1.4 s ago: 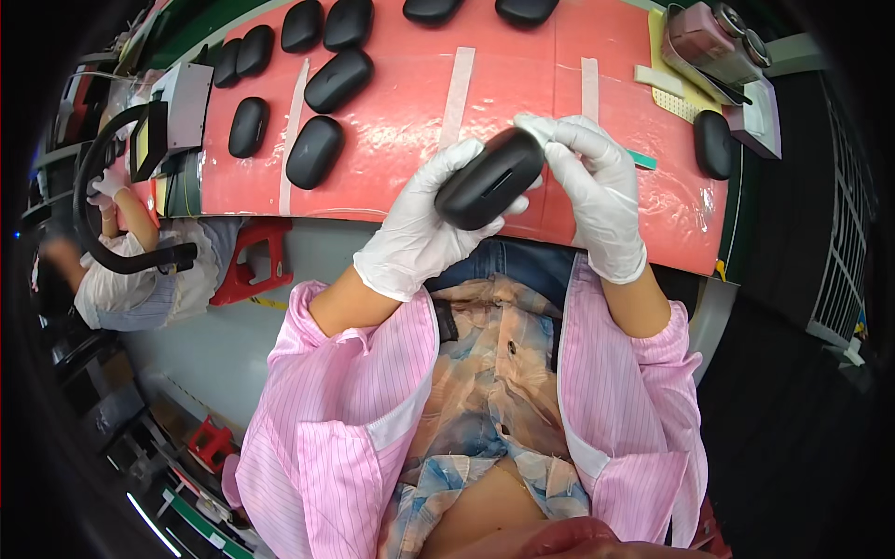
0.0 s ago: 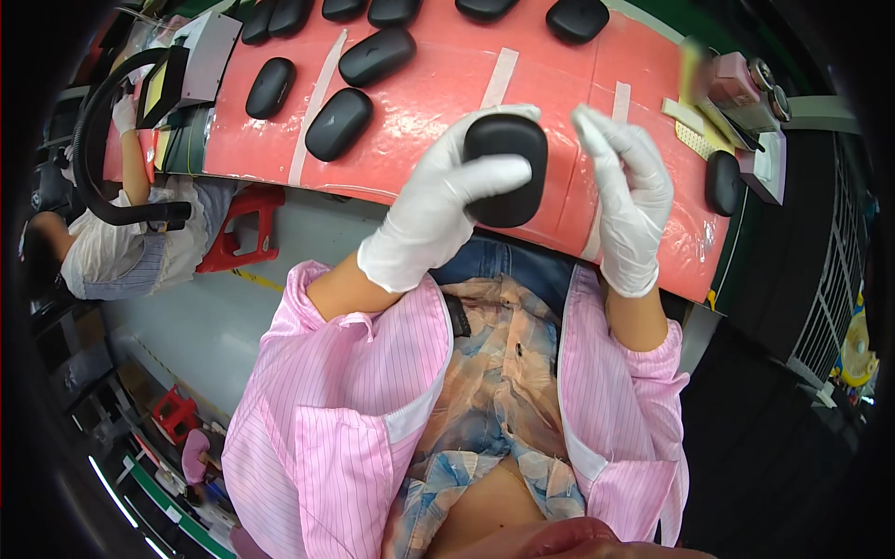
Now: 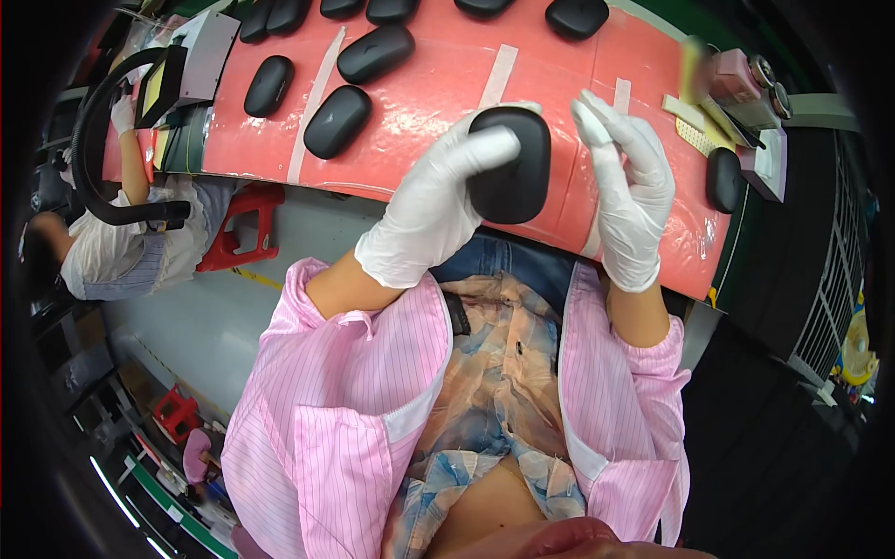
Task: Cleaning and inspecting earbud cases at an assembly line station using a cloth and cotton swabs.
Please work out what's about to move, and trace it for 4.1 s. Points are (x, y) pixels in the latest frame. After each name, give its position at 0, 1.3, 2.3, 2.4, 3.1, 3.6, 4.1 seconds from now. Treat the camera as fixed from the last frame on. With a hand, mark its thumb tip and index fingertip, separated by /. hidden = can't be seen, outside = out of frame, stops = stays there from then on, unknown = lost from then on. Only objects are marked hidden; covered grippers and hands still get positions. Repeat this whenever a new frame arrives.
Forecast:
black earbud case: (508, 165) (683, 187) (848, 284) hidden hidden hidden hidden
black earbud case: (724, 179) (724, 179) (860, 302) hidden hidden hidden hidden
black earbud case: (576, 15) (576, 15) (484, 63) (528, 76) (587, 180) (563, 182) (564, 187)
white cleaning cloth: (589, 123) (599, 180) stops
left hand: (508, 139)/(524, 109) (620, 112)/(611, 65) (470, 52)/(508, 48) (490, 54)/(547, 61) (589, 246)/(578, 132) (562, 228)/(556, 141) (569, 244)/(565, 144)
right hand: (579, 148)/(564, 114) (679, 200)/(689, 167) (845, 287)/(852, 299) (832, 278)/(838, 284) (611, 232)/(610, 146) (592, 232)/(608, 144) (749, 125)/(777, 122)

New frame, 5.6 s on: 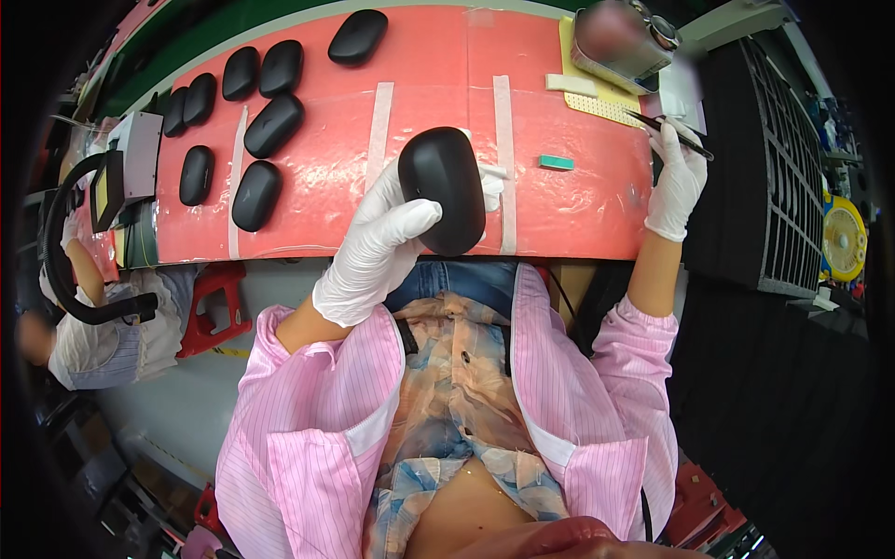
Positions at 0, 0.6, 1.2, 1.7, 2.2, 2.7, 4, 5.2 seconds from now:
black earbud case: (442, 190) (450, 191) (454, 207) (449, 211) outside hidden hidden hidden
black earbud case: (358, 36) (358, 36) (358, 36) (358, 36) (358, 36) (358, 36) hidden (453, 159)
black tweezers: (671, 136) (663, 128) (559, 264) (668, 110) (627, 76) stops
left hand: (432, 205)/(452, 145) (449, 204)/(470, 150) (458, 236)/(464, 154) (461, 239)/(488, 186) outside unknown
right hand: (662, 126)/(661, 119) (658, 119)/(660, 114) (553, 314)/(575, 263) (659, 105)/(661, 95) (642, 81)/(640, 58) (489, 109)/(481, 87) (492, 112)/(482, 100) (484, 185)/(468, 123)

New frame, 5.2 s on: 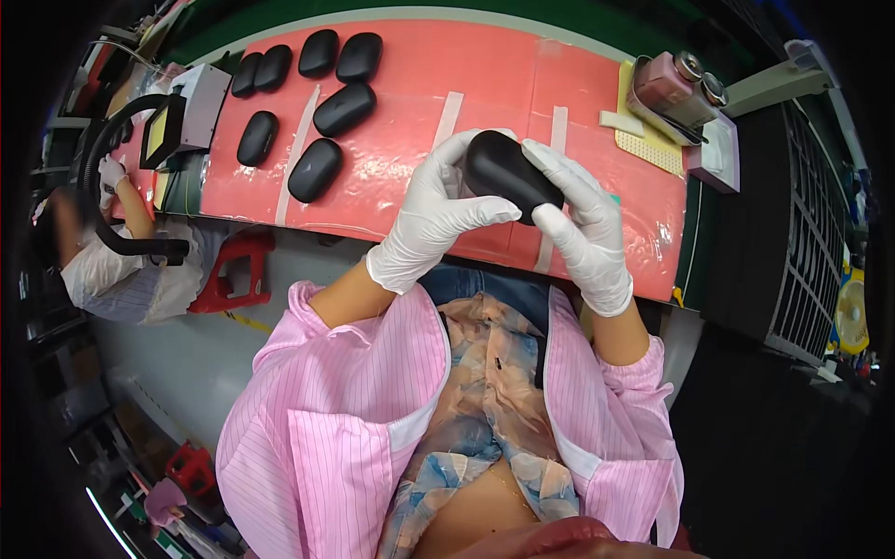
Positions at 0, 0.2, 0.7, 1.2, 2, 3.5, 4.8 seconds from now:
black earbud case: (513, 176) (506, 192) (519, 204) (466, 217) (218, 248) (388, 196) (425, 200)
white cleaning cloth: (531, 201) (531, 201) (531, 201) (531, 201) (484, 193) (435, 211) (496, 128)
left hand: (514, 208)/(507, 144) (507, 229)/(500, 163) (511, 249)/(505, 182) (384, 175)/(517, 176) (203, 239)/(209, 228) (316, 167)/(419, 132) (359, 136)/(449, 154)
right hand: (538, 204)/(531, 146) (547, 201)/(525, 156) (562, 226)/(559, 222) (660, 252)/(665, 231) (511, 204)/(491, 183) (475, 210)/(442, 202) (517, 158)/(497, 135)

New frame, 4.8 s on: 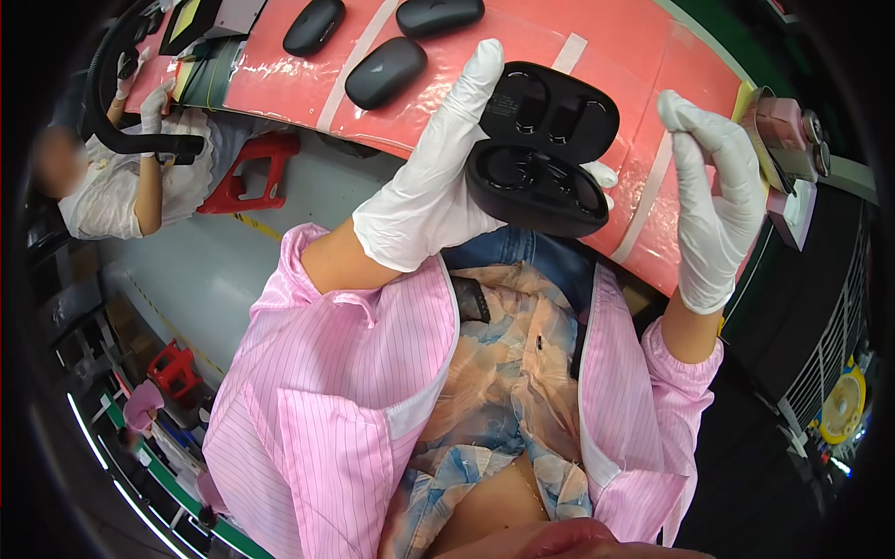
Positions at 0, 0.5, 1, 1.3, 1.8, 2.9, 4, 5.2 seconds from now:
black earbud case: (543, 151) (558, 153) (566, 166) (576, 169) (586, 163) (581, 166) (556, 137) (508, 139)
white cleaning cloth: (670, 109) (658, 140) (613, 153) (639, 139) (658, 147) (627, 152) (604, 187) (651, 142)
left hand: (484, 44)/(586, 107) (497, 53)/(596, 118) (547, 118)/(583, 139) (562, 124)/(596, 146) (592, 175)/(596, 115) (576, 188)/(591, 86) (513, 74)/(565, 86) (468, 53)/(582, 66)
right hand: (658, 143)/(655, 112) (662, 167)/(654, 144) (618, 179)/(609, 144) (632, 168)/(630, 132) (655, 163)/(649, 133) (628, 182)/(627, 135) (610, 197)/(596, 173) (628, 191)/(647, 146)

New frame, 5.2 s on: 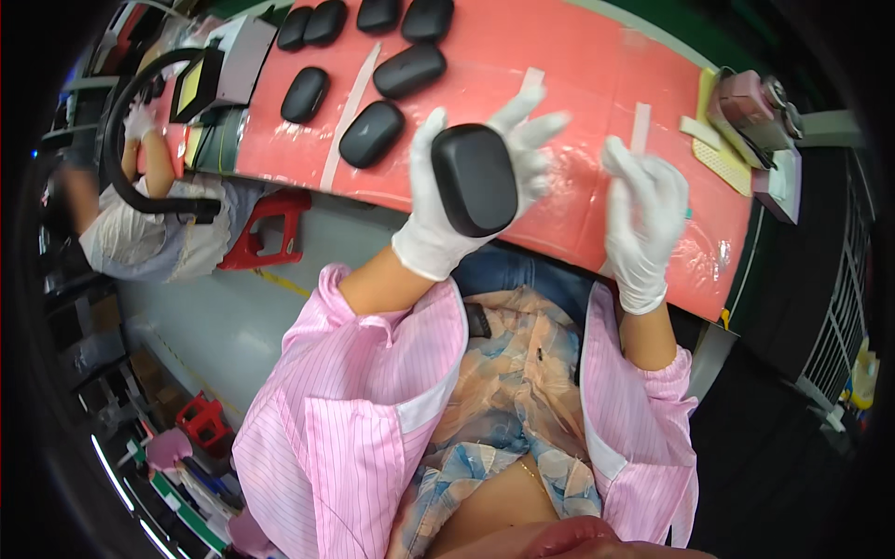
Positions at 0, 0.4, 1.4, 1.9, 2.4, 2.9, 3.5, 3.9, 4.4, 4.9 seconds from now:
black earbud case: (474, 179) (596, 192) (714, 228) (717, 223) (723, 221) stops
black earbud case: hidden hidden hidden hidden (513, 62) (537, 159) (566, 179) (583, 197) (557, 239) (558, 231)
white cleaning cloth: (614, 154) (597, 147) stops
left hand: (431, 110)/(533, 100) (573, 179)/(574, 130) outside outside (482, 89)/(528, 40) (543, 203)/(545, 123) (562, 237)/(564, 170) (575, 257)/(580, 191) (549, 204)/(579, 201) (486, 160)/(585, 185)
right hand: (598, 204)/(603, 158) (583, 215)/(620, 163) (726, 242)/(740, 229) (720, 226)/(734, 225) (709, 206)/(742, 200) (558, 225)/(571, 140) (589, 241)/(594, 213) (599, 256)/(600, 237) (748, 292)/(752, 290) (746, 265)/(749, 264)

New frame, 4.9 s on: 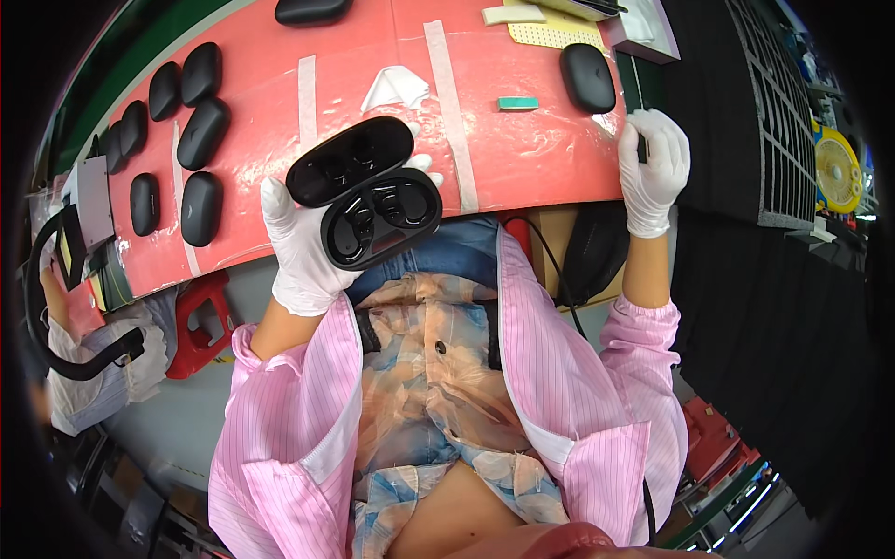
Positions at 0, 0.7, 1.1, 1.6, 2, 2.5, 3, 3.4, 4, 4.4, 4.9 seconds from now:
black earbud case: (368, 196) (256, 310) (167, 317) (208, 340) (182, 250) (217, 192) (233, 212) (234, 212) (273, 184) (250, 164) (250, 176)
white cleaning cloth: (396, 89) (403, 49) (375, 100) outside outside (288, 189) (306, 161) (299, 170) (280, 173) (323, 190) (298, 211)
left hand: (250, 179)/(387, 133) (208, 320)/(263, 267) (149, 319)/(151, 312) (174, 341)/(209, 305) (112, 292)/(168, 178) (109, 221)/(242, 89) (163, 211)/(252, 117) (159, 231)/(253, 121) (197, 153)/(280, 110) (159, 171)/(254, 106) (164, 184)/(248, 114)
right hand: (633, 123)/(635, 120) (368, 94)/(372, 75) (390, 99)/(365, 89) outside outside (344, 158)/(279, 175) (338, 153)/(307, 157) (345, 153)/(297, 158) (323, 170)/(281, 167) (348, 185)/(311, 187) (314, 218)/(291, 218)

